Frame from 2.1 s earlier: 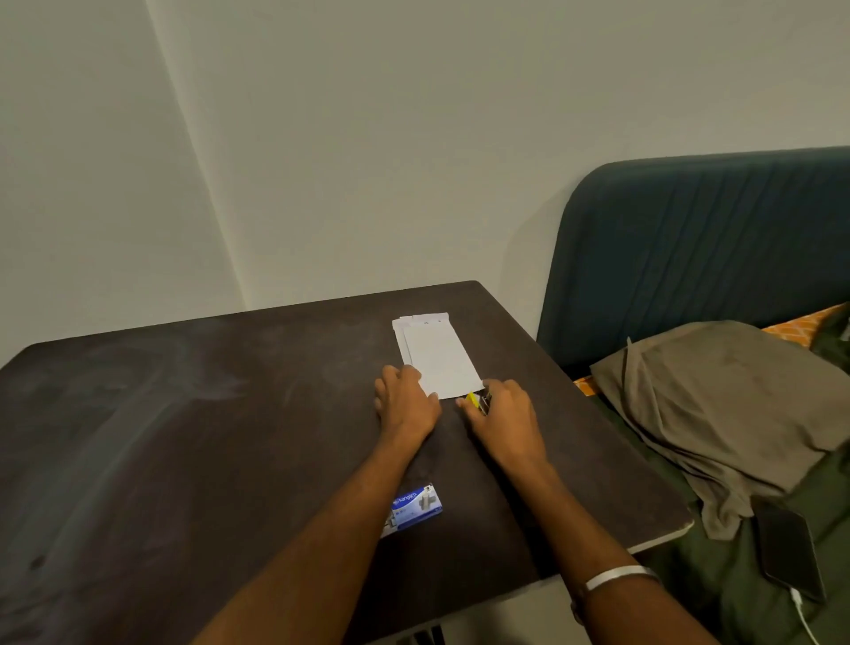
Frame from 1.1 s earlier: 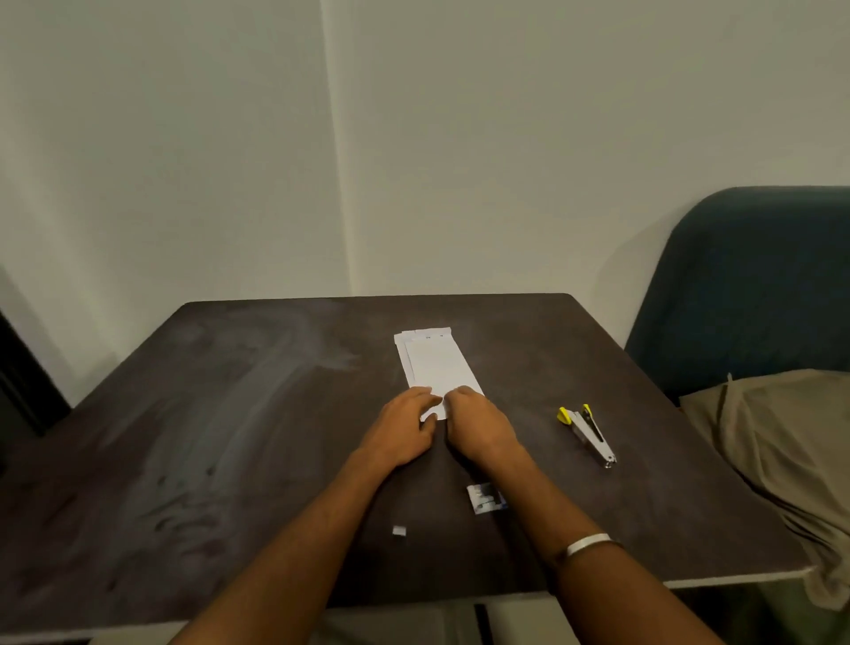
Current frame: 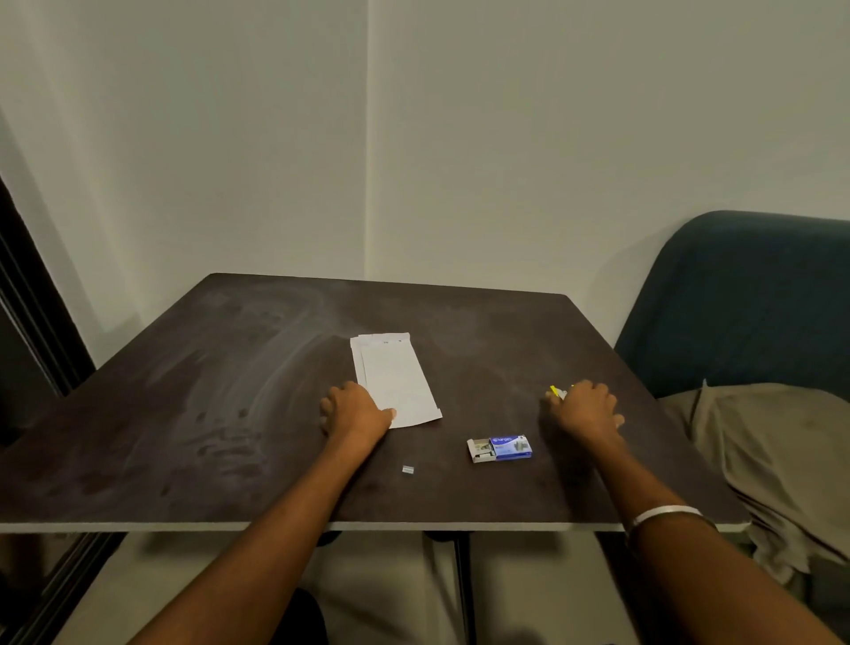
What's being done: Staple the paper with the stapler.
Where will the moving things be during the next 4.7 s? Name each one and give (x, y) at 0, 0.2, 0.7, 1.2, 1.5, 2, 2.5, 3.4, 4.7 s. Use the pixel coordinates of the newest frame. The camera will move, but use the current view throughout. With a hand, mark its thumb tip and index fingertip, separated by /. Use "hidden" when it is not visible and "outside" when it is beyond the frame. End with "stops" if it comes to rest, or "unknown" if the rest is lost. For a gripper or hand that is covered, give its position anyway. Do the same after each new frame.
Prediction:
yellow-tipped metal stapler: (562, 395) (558, 396) (515, 369) (431, 412) (422, 422) (431, 417) (445, 410) (421, 436) (426, 436)
left hand: (391, 410)/(350, 393) (382, 415)/(357, 401) (375, 418)/(360, 407) (379, 426)/(351, 405) (381, 426)/(351, 412) (386, 421)/(379, 402) (392, 429)/(399, 408) (388, 411)/(390, 392) (396, 415)/(399, 395)
right hand: (547, 394)/(583, 389) (544, 397)/(578, 393) (503, 370)/(508, 384) (424, 436)/(430, 405) (423, 434)/(414, 415) (425, 427)/(414, 402) (430, 418)/(433, 399) (413, 392)/(396, 424) (415, 393)/(397, 421)

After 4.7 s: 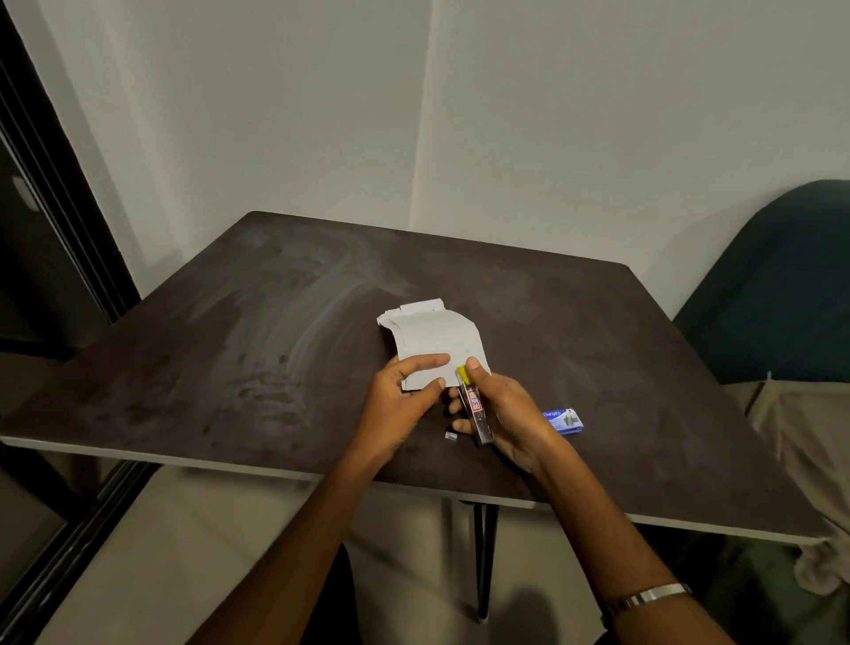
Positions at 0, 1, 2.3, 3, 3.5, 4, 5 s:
stack of white paper: (436, 343) (431, 343) (429, 342) (421, 346) (418, 343) (414, 346) (457, 329)
yellow-tipped metal stapler: (474, 404) (467, 388) (474, 388) (485, 394) (483, 393) (468, 420) (482, 448)
left hand: (442, 378)/(447, 357) (439, 381)/(445, 358) (440, 379)/(441, 359) (433, 377)/(435, 353) (430, 377)/(429, 352) (414, 379)/(422, 367) (452, 367)/(445, 347)
right hand: (466, 357)/(442, 385) (451, 386)/(460, 386) (452, 382)/(452, 389) (462, 391)/(468, 388) (464, 384)/(473, 366) (452, 447)/(469, 386) (475, 371)/(476, 377)

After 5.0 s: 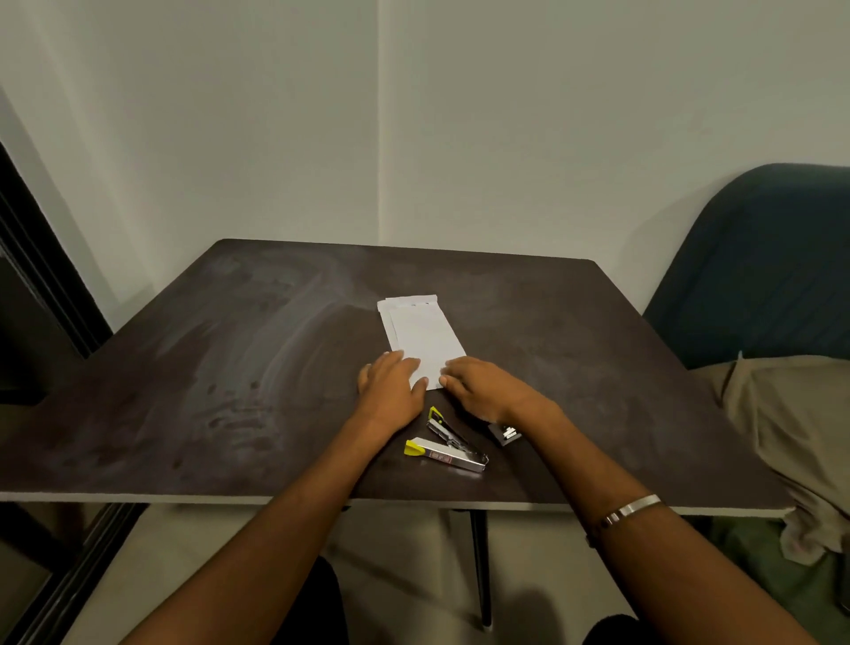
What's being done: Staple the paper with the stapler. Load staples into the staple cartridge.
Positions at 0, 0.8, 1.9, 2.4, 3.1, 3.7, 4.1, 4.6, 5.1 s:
stack of white paper: (421, 339) (558, 320) (561, 330) stops
yellow-tipped metal stapler: (448, 446) (448, 446) (447, 440) (434, 411) (386, 404) (408, 404) (393, 409) stops
left hand: (423, 377)/(416, 357) (560, 361)/(552, 342) (441, 482)/(448, 403) (429, 438)/(437, 386) (386, 429)/(386, 382) (441, 408)/(452, 390) (514, 451)/(495, 419) (504, 440)/(493, 407) (497, 442)/(487, 408)
right hand: (445, 378)/(448, 385) (582, 362)/(577, 354) (451, 473)/(445, 414) (449, 424)/(446, 379) (406, 433)/(395, 414) (453, 425)/(448, 418) (519, 411)/(516, 408) (500, 424)/(498, 414) (525, 437)/(522, 406)

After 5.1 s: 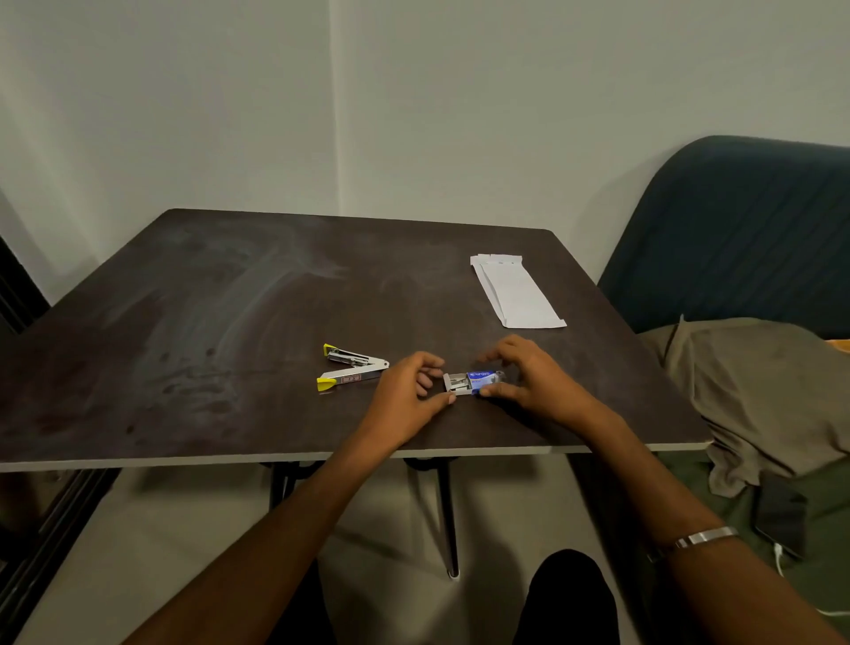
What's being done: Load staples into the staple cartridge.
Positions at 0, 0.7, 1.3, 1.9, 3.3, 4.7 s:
left hand: (453, 396)/(444, 364) (459, 389)/(457, 387) (459, 392)/(472, 374) (459, 392)/(463, 379) (470, 391)/(469, 389) (386, 365)/(386, 341)
right hand: (481, 391)/(478, 362) (490, 390)/(481, 369) (490, 392)/(478, 370) (492, 391)/(481, 368) (490, 391)/(480, 367) (448, 388)/(448, 364)

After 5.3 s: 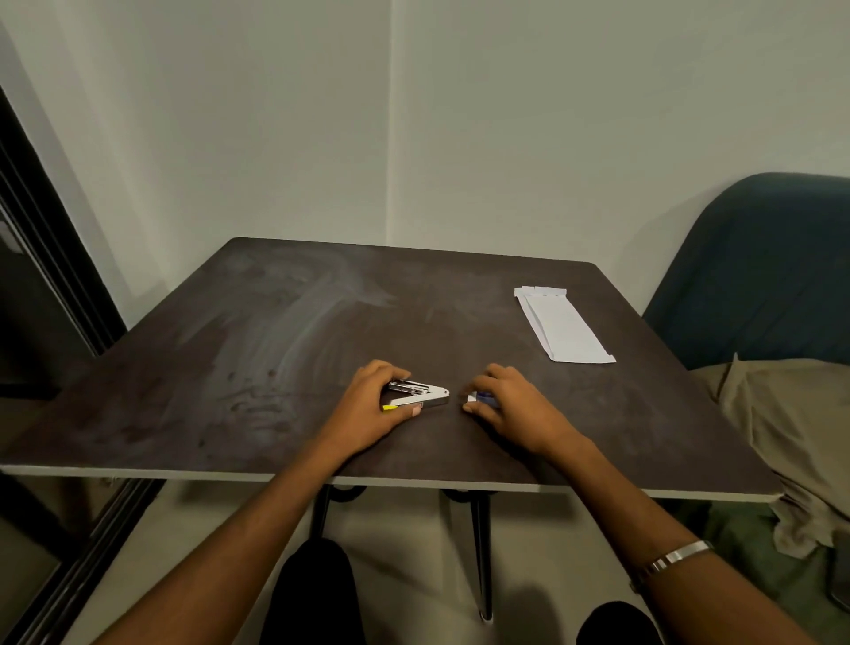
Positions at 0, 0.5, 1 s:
blue staple box: (482, 399) (433, 388) (442, 394)
left hand: (419, 408)/(410, 374) (435, 409)/(424, 365) (449, 299)/(445, 282)
right hand: (464, 404)/(466, 396) (416, 391)/(417, 378) (447, 284)/(441, 287)

